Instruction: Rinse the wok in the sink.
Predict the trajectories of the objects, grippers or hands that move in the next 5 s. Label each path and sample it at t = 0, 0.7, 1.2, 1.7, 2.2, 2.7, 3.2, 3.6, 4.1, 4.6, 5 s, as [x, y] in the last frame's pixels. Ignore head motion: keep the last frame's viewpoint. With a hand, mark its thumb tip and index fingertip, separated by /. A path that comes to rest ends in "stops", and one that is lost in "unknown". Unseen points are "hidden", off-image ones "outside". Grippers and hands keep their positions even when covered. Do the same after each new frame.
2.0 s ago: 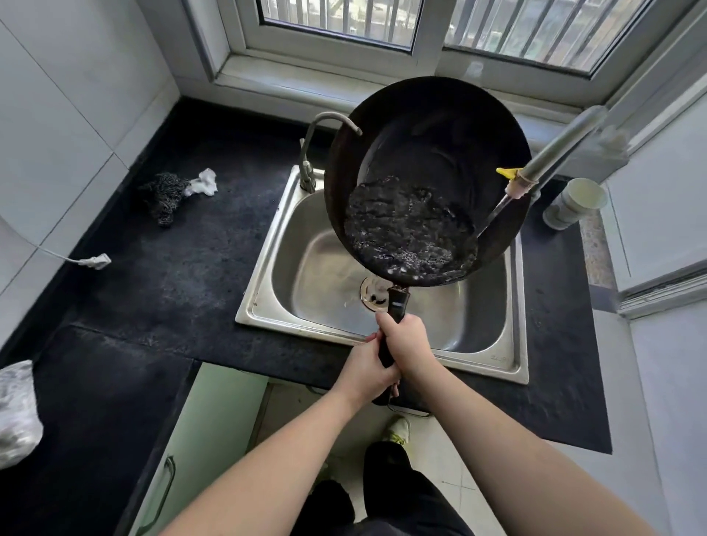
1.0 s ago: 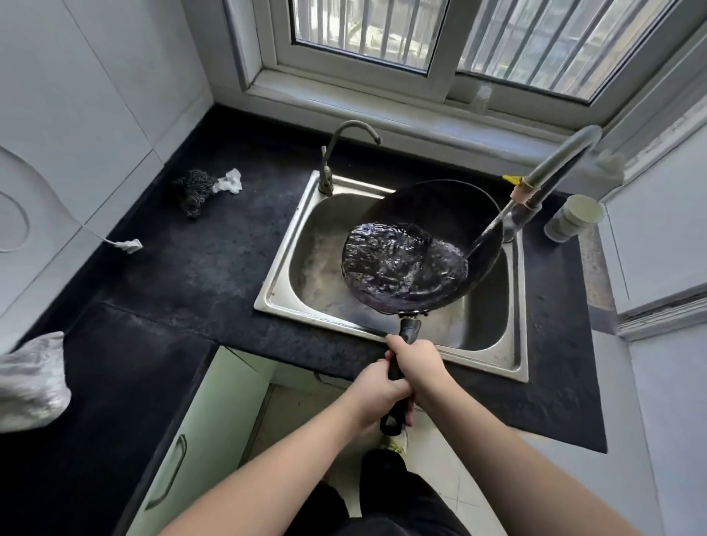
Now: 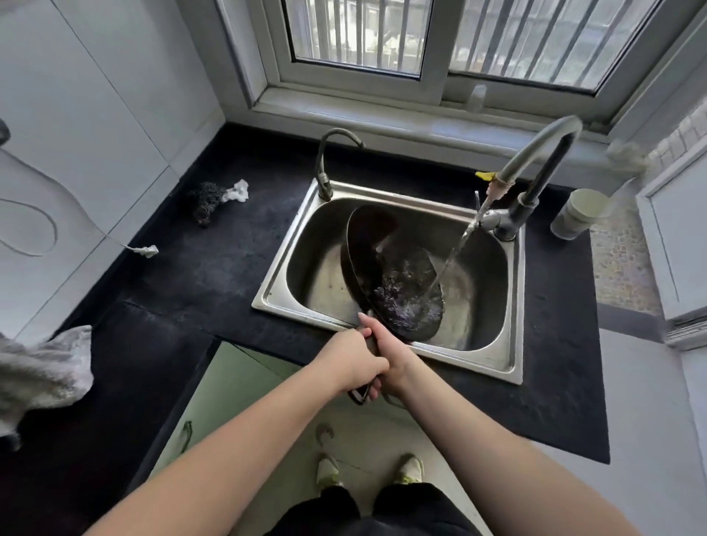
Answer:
black wok with long handle: [392, 273] [399, 212] [434, 200] [425, 223] [391, 270] [390, 284] [408, 274] [413, 267] [409, 238] [411, 213] [429, 191]
left hand: [377, 363]/[367, 322] [401, 379]/[390, 370] [431, 376]/[424, 362] [437, 365]/[434, 360] [398, 353]/[400, 360] [395, 346]/[391, 350] [382, 358]/[386, 345] [378, 373]/[378, 380] [381, 375]/[372, 379] [388, 376]/[378, 358] [405, 364]/[391, 335]
right hand: [358, 318]/[364, 345] [367, 337]/[377, 354] [403, 327]/[407, 347] [409, 322]/[415, 344] [372, 320]/[378, 333] [370, 312]/[375, 331] [374, 315]/[370, 341] [364, 333]/[364, 344] [358, 336]/[363, 347] [365, 338]/[365, 349] [385, 324]/[381, 338]

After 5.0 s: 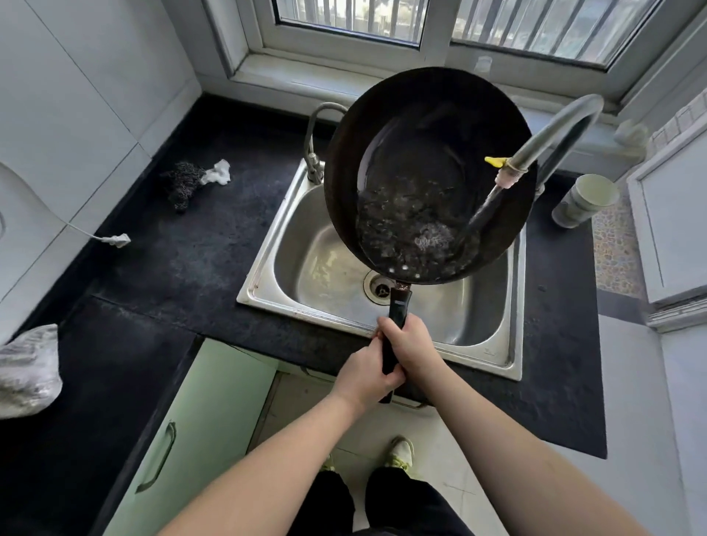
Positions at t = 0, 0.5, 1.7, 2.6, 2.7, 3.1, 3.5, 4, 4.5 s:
black wok with long handle: [431, 177] [448, 166] [434, 207] [390, 280] [385, 289] [375, 289] [396, 281] [405, 239] [402, 212]
left hand: [402, 363]/[387, 332] [406, 357]/[390, 326] [427, 377]/[424, 354] [386, 376]/[387, 396] [381, 369]/[382, 381] [386, 353]/[391, 362] [409, 352]/[404, 367] [381, 297]/[375, 310] [355, 223]/[340, 224]
right hand: [381, 321]/[377, 336] [389, 312]/[386, 326] [406, 328]/[407, 346] [368, 341]/[367, 356] [362, 336]/[361, 355] [370, 321]/[375, 350] [385, 316]/[392, 343] [355, 277]/[338, 287] [335, 209]/[322, 211]

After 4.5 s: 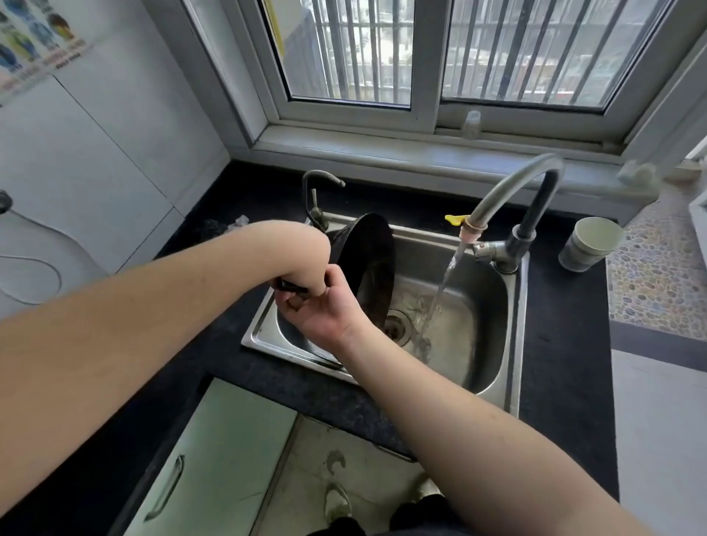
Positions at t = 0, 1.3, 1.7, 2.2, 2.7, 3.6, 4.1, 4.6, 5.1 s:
black wok with long handle: [365, 269] [423, 302] [397, 318] [437, 299] [424, 304] [357, 309] [417, 306] [449, 295] [452, 295]
left hand: [314, 282]/[305, 281] [392, 283]/[394, 264] [426, 272]/[427, 256] [408, 290]/[404, 273] [416, 265]/[402, 287] [403, 333]/[390, 353] [490, 346]/[477, 358] [540, 331]/[526, 344] [523, 344]/[510, 353]
right hand: [304, 268]/[295, 269] [396, 284]/[375, 301] [410, 266]/[389, 272] [396, 278]/[380, 288] [389, 270]/[369, 277] [455, 348]/[442, 345] [513, 322]/[498, 322] [534, 321]/[520, 322] [526, 324]/[512, 324]

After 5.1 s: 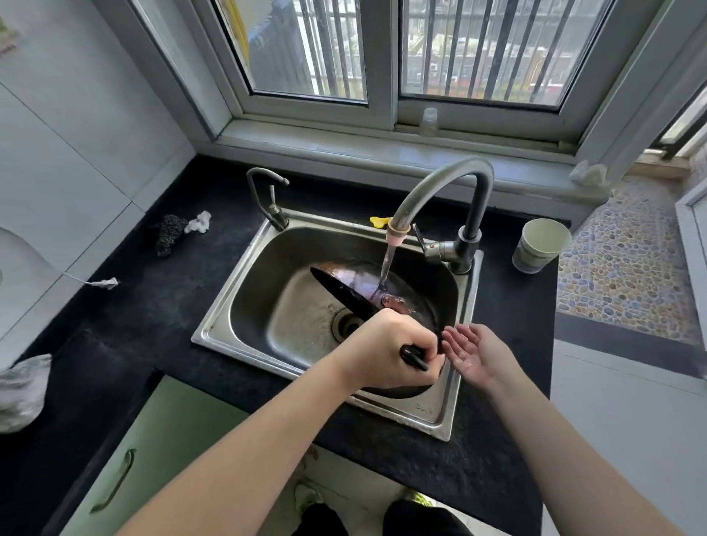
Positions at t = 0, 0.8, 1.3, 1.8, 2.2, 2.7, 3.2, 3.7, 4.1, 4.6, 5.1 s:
black wok with long handle: [368, 298] [307, 308] [283, 308] [305, 324] [304, 333] [295, 330] [315, 329] [347, 318] [363, 310] [359, 309] [375, 315]
left hand: [434, 349]/[418, 359] [332, 257]/[324, 271] [313, 248]/[295, 261] [298, 383]/[283, 391] [284, 411]/[277, 417] [273, 368]/[266, 365] [282, 372]/[287, 357] [323, 345]/[333, 330] [334, 300]/[345, 293] [322, 298]/[333, 292] [351, 322]/[363, 314]
right hand: [465, 326]/[452, 326] [446, 356]/[435, 352] [446, 373]/[434, 368] [453, 368]/[442, 365] [451, 365]/[441, 363] [452, 288]/[441, 287] [418, 231]/[417, 221] [413, 228]/[413, 223] [416, 230]/[413, 224] stops

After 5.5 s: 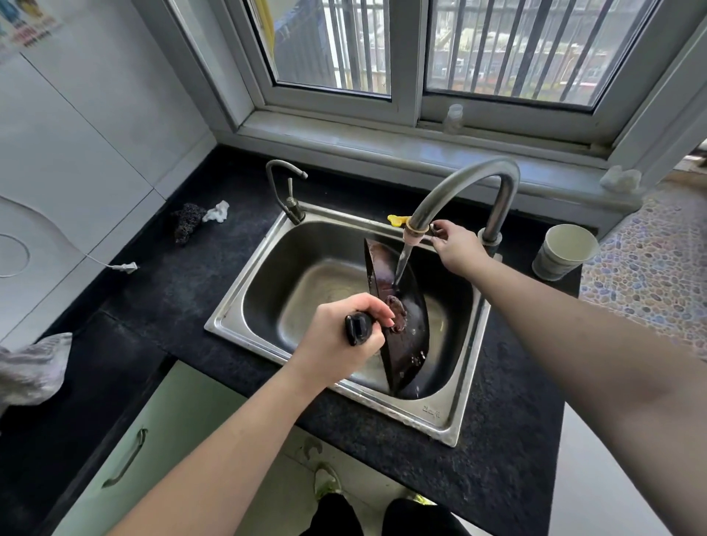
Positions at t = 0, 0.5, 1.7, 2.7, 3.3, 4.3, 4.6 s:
black wok with long handle: [398, 315] [393, 310] [305, 260] [353, 303] [366, 311] [349, 302] [342, 303]
left hand: [374, 329]/[388, 320] [358, 296]/[371, 289] [305, 189]/[310, 173] [377, 243]/[375, 236] [351, 225]/[348, 224] [297, 196]/[286, 207] [276, 198]/[264, 207]

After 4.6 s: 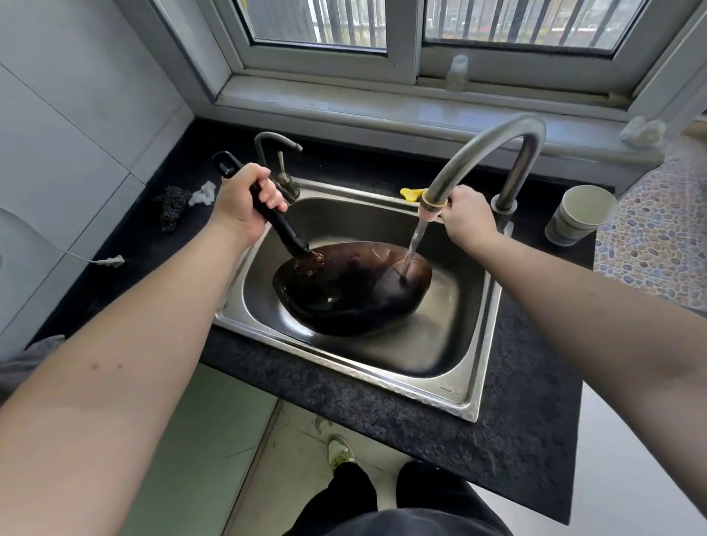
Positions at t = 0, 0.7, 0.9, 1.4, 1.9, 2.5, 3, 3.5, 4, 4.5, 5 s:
black wok with long handle: [352, 287] [344, 293] [346, 291] [362, 298] [377, 318] [378, 315] [370, 311] [370, 319] [379, 306] stops
metal faucet lever: hidden hidden hidden hidden hidden hidden hidden hidden hidden [448, 191] [460, 207]
left hand: [271, 177]/[259, 189] [244, 191]/[230, 200] [249, 189]/[235, 200] [299, 188]/[285, 198] [382, 225]/[375, 230] [366, 346]/[358, 348] [346, 382]/[370, 361] [362, 364]/[367, 387] [366, 380]/[362, 391] [361, 386]/[357, 393] [368, 385]/[361, 398]
right hand: [443, 199]/[437, 199] [445, 197]/[440, 198] [447, 198]/[444, 200] [444, 198]/[442, 201] [444, 197]/[439, 200] [444, 197]/[439, 200] [443, 197]/[440, 202] [438, 201]/[434, 205] [440, 197]/[439, 200] [451, 195]/[450, 194] [449, 221]/[453, 208]

